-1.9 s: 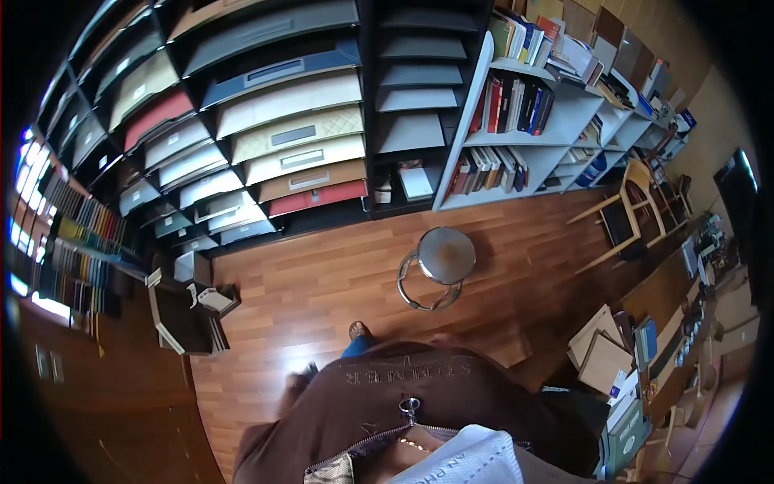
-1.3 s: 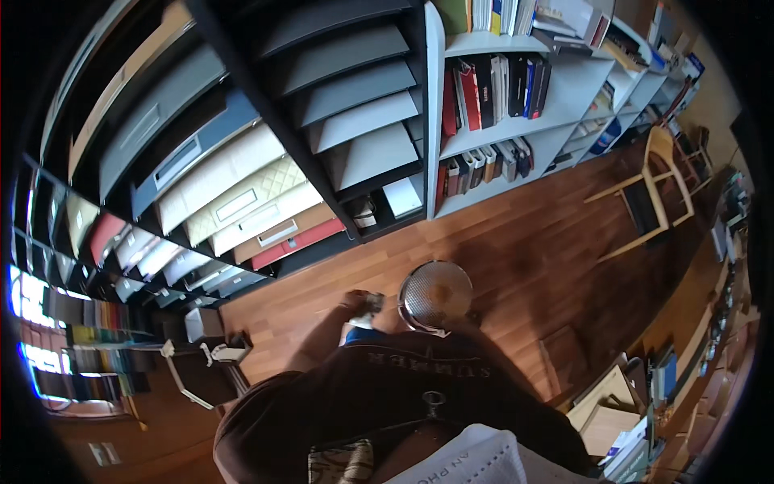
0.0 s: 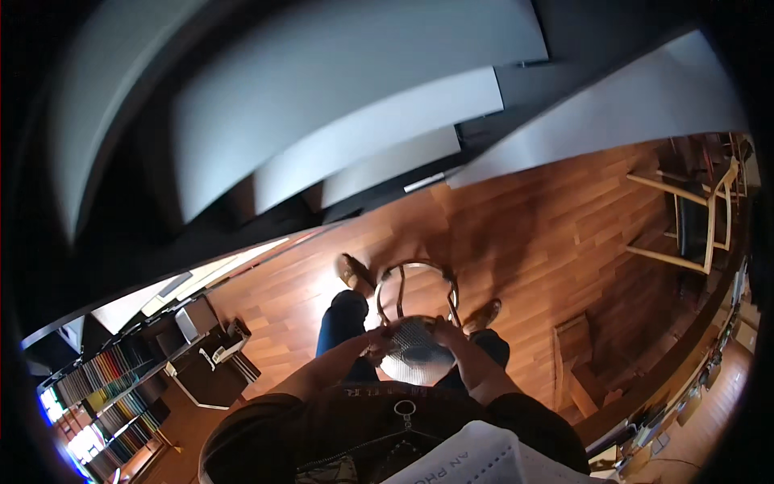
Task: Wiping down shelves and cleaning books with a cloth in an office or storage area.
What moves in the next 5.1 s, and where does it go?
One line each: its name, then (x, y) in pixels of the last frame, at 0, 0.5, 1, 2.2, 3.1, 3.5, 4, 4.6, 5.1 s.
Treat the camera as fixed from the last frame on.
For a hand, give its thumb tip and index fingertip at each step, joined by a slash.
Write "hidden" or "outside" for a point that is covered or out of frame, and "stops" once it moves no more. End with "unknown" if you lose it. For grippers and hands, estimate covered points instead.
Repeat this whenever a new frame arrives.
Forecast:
round metal stool: (417, 339) (397, 291) stops
white cleaning cloth: (377, 348) (361, 292) (367, 274) (243, 138) (236, 140) (233, 140) (324, 52) (222, 119) hidden
left hand: (384, 351)/(378, 339) (348, 290)/(354, 275) (375, 283)/(374, 263) (279, 209)/(272, 183) (281, 206)/(276, 180) (276, 222)/(276, 204) (87, 227)/(56, 217) (94, 209)/(73, 187) (91, 218)/(77, 198)
right hand: (412, 329)/(418, 324) (397, 300)/(393, 288) (391, 271)/(382, 255) (255, 142)/(248, 120) (298, 1)/outside (264, 151)/(246, 139) (355, 124)/(330, 76) (274, 144)/(218, 135) unknown

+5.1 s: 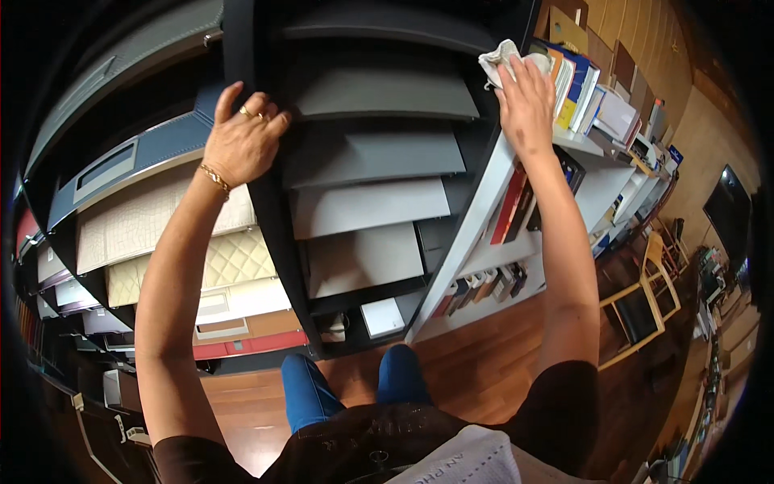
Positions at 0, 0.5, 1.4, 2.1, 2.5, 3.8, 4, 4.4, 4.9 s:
white cleaning cloth: (503, 62) (475, 151) (459, 197) (422, 304) (408, 290) (326, 317) (314, 308) (320, 322) (283, 280)
left hand: (269, 131)/(286, 115) (273, 130)/(290, 117) (270, 135)/(282, 129) (272, 126)/(286, 120) (270, 127)/(284, 122) (279, 136)/(281, 131) (284, 219)/(290, 197) (316, 322)/(305, 309) (305, 289)/(301, 279)
right hand: (506, 93)/(499, 67) (491, 177)/(480, 155) (464, 223)/(462, 214) (427, 311)/(424, 309) (404, 292)/(406, 286) (324, 323)/(316, 311) (317, 310)/(316, 298) (330, 317)/(322, 311) (502, 122)/(535, 101)

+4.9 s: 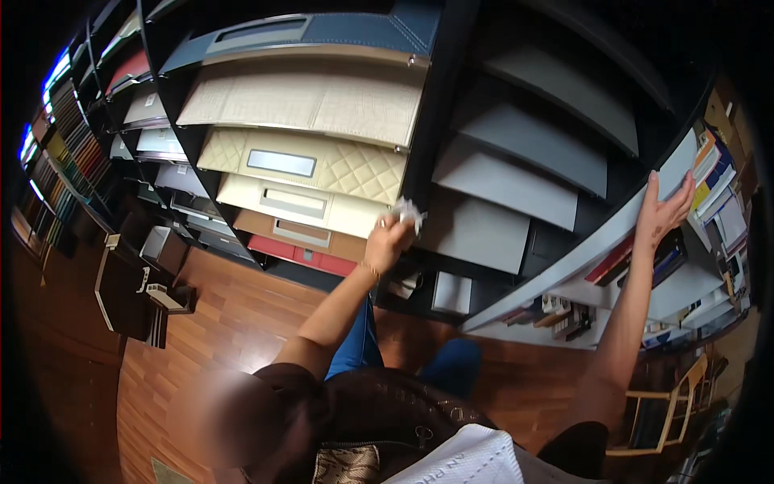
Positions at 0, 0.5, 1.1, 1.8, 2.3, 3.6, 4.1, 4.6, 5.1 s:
white cleaning cloth: (408, 217) (443, 119) outside hidden hidden outside (682, 69) outside (630, 60)
left hand: (423, 236)/(425, 225) (438, 143)/(448, 128) (470, 1)/outside unknown
right hand: (663, 185)/(694, 183) (664, 170)/(694, 167) (662, 177)/(690, 171) stops

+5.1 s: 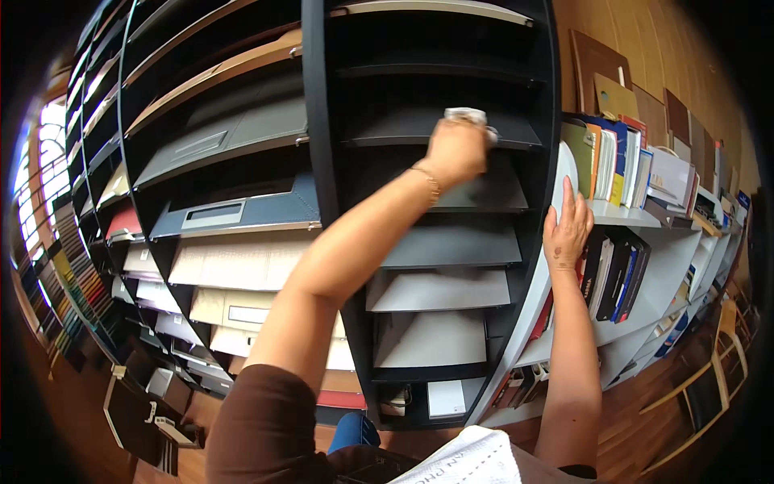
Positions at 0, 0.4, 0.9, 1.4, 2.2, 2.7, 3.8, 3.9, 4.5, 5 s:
white cleaning cloth: (472, 123) (422, 113) (494, 113) (500, 133) (390, 169) (439, 184) (495, 159) (516, 167) (508, 181) (442, 186)
left hand: (479, 146)/(472, 140) (422, 125)/(409, 124) (499, 115)/(487, 113) (493, 149)/(498, 133) (410, 183)/(400, 178) (443, 201)/(441, 196) (503, 149)/(492, 140) (517, 162)/(506, 155) (519, 210)/(507, 186) (446, 209)/(449, 187)

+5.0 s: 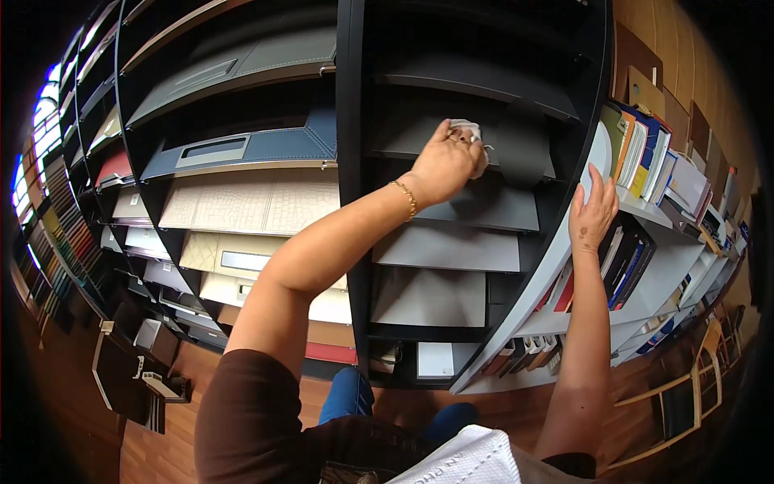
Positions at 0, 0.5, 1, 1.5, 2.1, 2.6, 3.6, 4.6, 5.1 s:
white cleaning cloth: (469, 140) (392, 129) (398, 136) (376, 121) (389, 55) (386, 118) (518, 172) (558, 144) (572, 134)
left hand: (470, 164)/(476, 142) (394, 156)/(395, 137) (391, 148)/(392, 139) (369, 130)/(377, 127) (378, 55)/(379, 53) (379, 122)/(379, 121) (424, 173)/(431, 140) (394, 113)/(380, 119) (395, 112)/(383, 116)
right hand: (582, 187)/(594, 166) (582, 189)/(593, 166) (579, 189)/(590, 165) (578, 189)/(589, 163) (581, 192)/(592, 167) (581, 188)/(591, 163) (524, 170)/(544, 136) (546, 129)/(546, 124) (552, 155)/(541, 138)

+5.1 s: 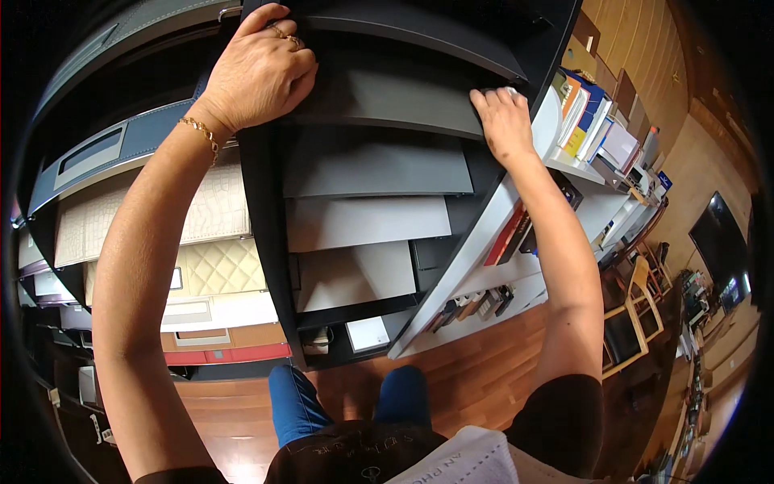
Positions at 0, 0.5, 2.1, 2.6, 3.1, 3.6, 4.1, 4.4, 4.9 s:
white cleaning cloth: (512, 93) (462, 162) hidden (321, 138) (323, 143) (451, 155) (365, 197) (432, 213) (323, 237)
left hand: (312, 65)/(295, 71) (316, 74)/(294, 78) (309, 65)/(289, 77) (302, 66)/(283, 77) (305, 65)/(285, 77) (313, 67)/(294, 76) (310, 69)/(292, 75) (310, 75)/(288, 84) (305, 75)/(285, 85)
right hand: (488, 113)/(475, 95) (462, 180)/(456, 166) (431, 106)/(429, 86) (340, 153)/(332, 144) (332, 176)/(329, 161) (447, 171)/(443, 153) (377, 226)/(366, 196) (427, 228)/(433, 206) (339, 255)/(322, 236)

